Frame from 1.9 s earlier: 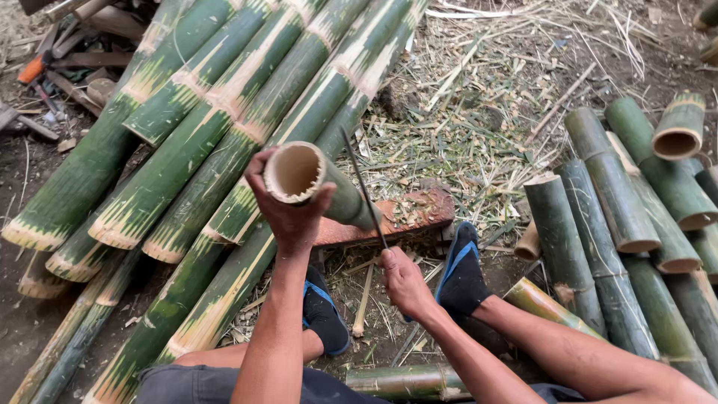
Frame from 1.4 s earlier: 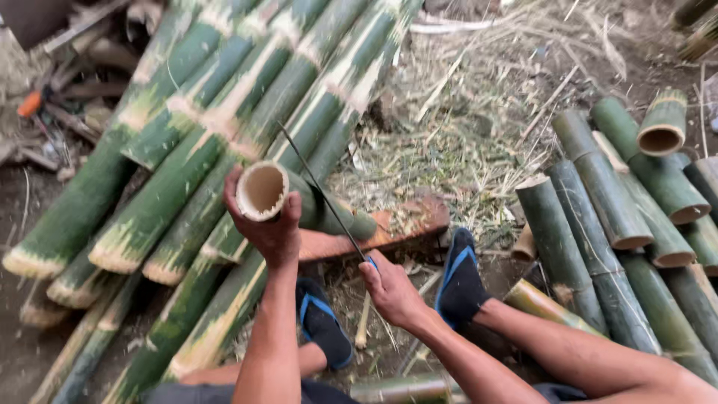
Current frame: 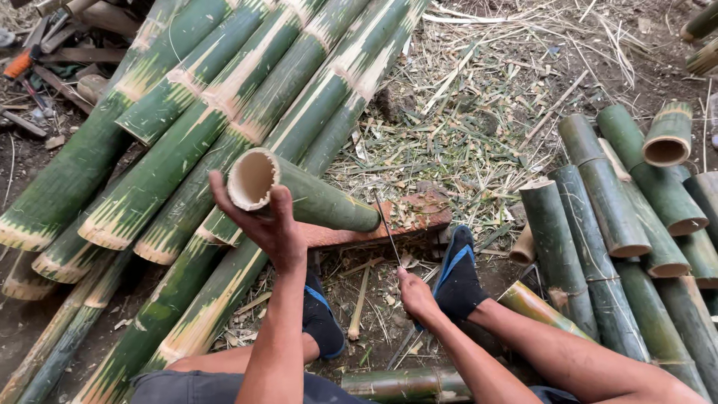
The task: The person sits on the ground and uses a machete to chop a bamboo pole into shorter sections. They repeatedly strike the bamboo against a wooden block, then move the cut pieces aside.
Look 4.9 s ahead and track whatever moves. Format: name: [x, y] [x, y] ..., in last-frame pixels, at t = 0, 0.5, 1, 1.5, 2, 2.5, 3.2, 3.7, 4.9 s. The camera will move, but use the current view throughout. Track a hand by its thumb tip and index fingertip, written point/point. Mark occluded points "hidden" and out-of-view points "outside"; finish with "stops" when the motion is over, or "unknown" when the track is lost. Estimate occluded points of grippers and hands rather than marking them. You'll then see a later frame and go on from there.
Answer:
machete with blue handle: [389, 236] [385, 230] [384, 226] [388, 237] [348, 201] [348, 195] [386, 238] [364, 200] [366, 238]
left hand: [278, 192]/[215, 178] [313, 190]/[255, 161] [311, 184]/[247, 164] [284, 179]/[222, 175] [312, 193]/[254, 153] [316, 186]/[261, 154] [299, 179]/[237, 162] [317, 195]/[265, 157] [302, 183]/[239, 175]
right hand: [400, 266]/[403, 288] [390, 252]/[391, 274] [390, 253]/[391, 276] [396, 267]/[398, 293] [384, 274]/[383, 289] [382, 272]/[383, 287] [391, 264]/[392, 285] [393, 264]/[393, 282] [369, 268]/[376, 286]

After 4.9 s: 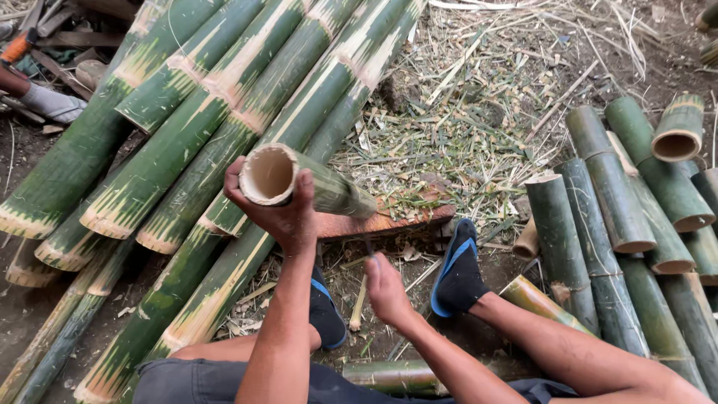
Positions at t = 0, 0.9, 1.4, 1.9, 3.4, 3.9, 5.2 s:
green hollow bamboo section: [310, 187] [315, 193] [308, 190] [309, 191] [308, 178] [293, 178] [244, 165]
machete with blue handle: [366, 230] [385, 221] [386, 222] [388, 229] [351, 186] [341, 192] [337, 208]
left hand: [305, 175]/[240, 164] [310, 192]/[256, 161] [300, 182]/[240, 157] [299, 173]/[236, 158] [315, 163]/[243, 156] [293, 159]/[220, 161] [280, 185]/[231, 170]
right hand: [368, 261]/[375, 278] [392, 247]/[393, 270] [392, 249]/[387, 275] [392, 251]/[393, 274] [375, 251]/[376, 269] [365, 253]/[365, 269] [380, 237]/[364, 205]

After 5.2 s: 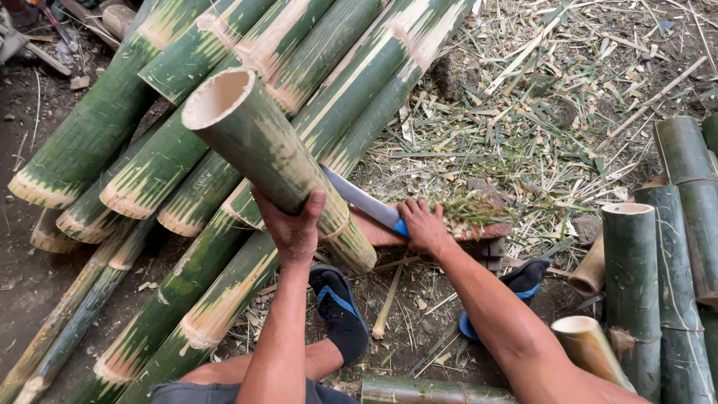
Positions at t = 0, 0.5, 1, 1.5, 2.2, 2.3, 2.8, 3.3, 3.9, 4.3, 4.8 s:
green hollow bamboo section: [278, 166] [297, 171] [329, 177] [326, 178] [315, 160] [313, 156] [315, 159] [315, 161] [310, 163] [306, 169] [306, 170]
machete with blue handle: [370, 205] [429, 235] [437, 244] [431, 237] [424, 211] [419, 219] [425, 227] [422, 223] [422, 199] [420, 233] [424, 204]
left hand: [320, 196]/[263, 167] [342, 204]/[284, 173] [374, 209]/[317, 181] [356, 197]/[308, 173] [353, 179]/[300, 170] [358, 177]/[301, 170] [357, 177]/[302, 167] [353, 183]/[304, 166] [347, 186]/[306, 165] [336, 195]/[296, 172] [345, 188]/[289, 178]
right hand: [414, 243]/[399, 205] [446, 260]/[446, 249] [446, 292]/[454, 277] [437, 283]/[445, 273] [434, 262]/[440, 255] [433, 264]/[438, 258] [434, 264]/[438, 258] [433, 267]/[439, 259] [436, 256]/[442, 252] [433, 275]/[439, 267] [433, 263]/[439, 256]

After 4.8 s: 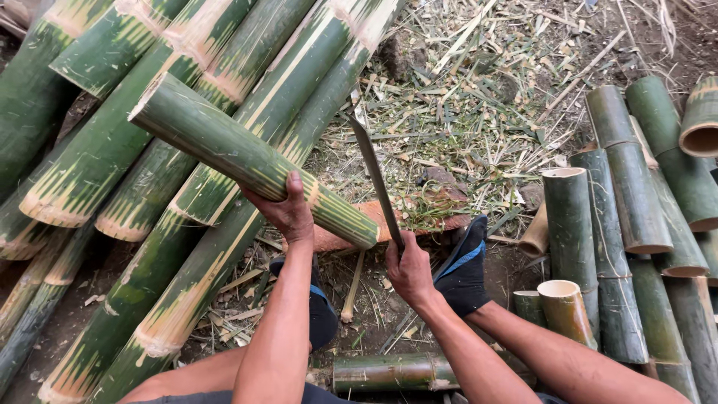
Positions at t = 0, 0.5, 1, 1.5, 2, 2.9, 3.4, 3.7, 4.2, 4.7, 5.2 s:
machete with blue handle: [379, 186] [377, 190] [373, 199] [375, 210] [381, 199] [367, 185] [371, 190] [367, 205] [372, 211] [381, 181] [378, 182]
left hand: [295, 176]/[236, 171] [296, 179]/[234, 177] [293, 181]/[241, 169] [296, 183]/[245, 165] [294, 175]/[235, 172] [295, 178]/[240, 169] [295, 180]/[242, 169] [292, 180]/[245, 162] [281, 188]/[238, 170] [293, 180]/[244, 174] [293, 180]/[245, 173]

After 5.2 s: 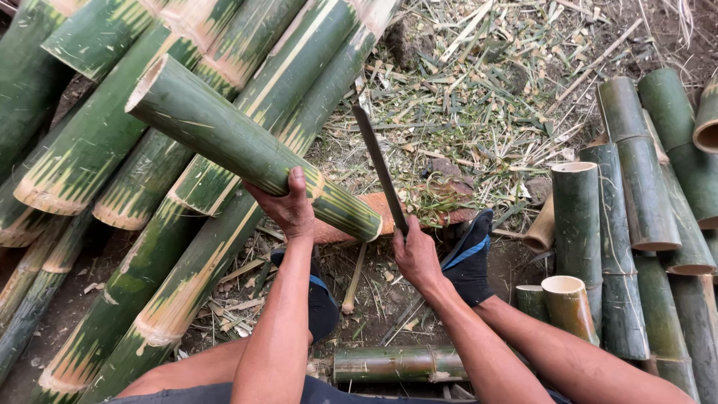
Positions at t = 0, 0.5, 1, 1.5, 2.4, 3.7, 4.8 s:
machete with blue handle: [383, 174] [380, 168] [377, 183] [383, 211] [383, 170] [378, 191] [384, 164]
right hand: [399, 235]/[406, 233] [398, 231]/[405, 229] [395, 236]/[402, 230] [393, 252]/[402, 247] [396, 234]/[402, 233] [397, 238]/[403, 235] [391, 232]/[401, 229]

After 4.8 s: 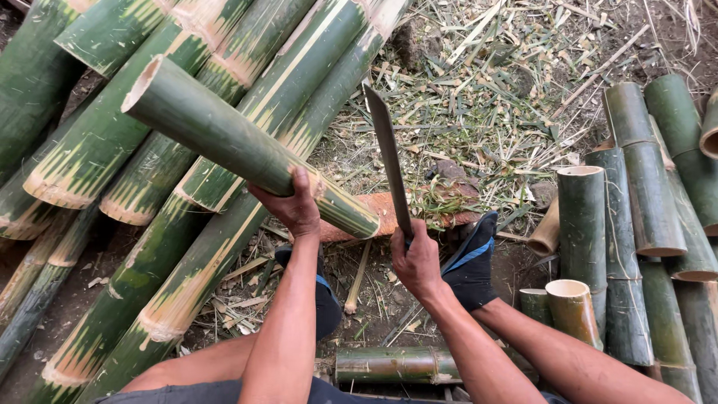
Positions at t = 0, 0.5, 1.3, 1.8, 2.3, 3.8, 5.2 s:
machete with blue handle: [390, 165] [385, 164] [376, 191] [378, 209] [392, 174] [385, 167] [397, 166]
left hand: [299, 168]/[246, 165] [305, 170]/[253, 165] [300, 177]/[252, 162] [292, 183]/[246, 164] [304, 173]/[245, 181] [301, 182]/[247, 174] [307, 175]/[251, 175]
right hand: [396, 232]/[406, 229] [394, 229]/[402, 226] [394, 239]/[399, 234] [396, 250]/[404, 246] [404, 238]/[412, 233] [404, 233]/[410, 230] [407, 236]/[415, 233]

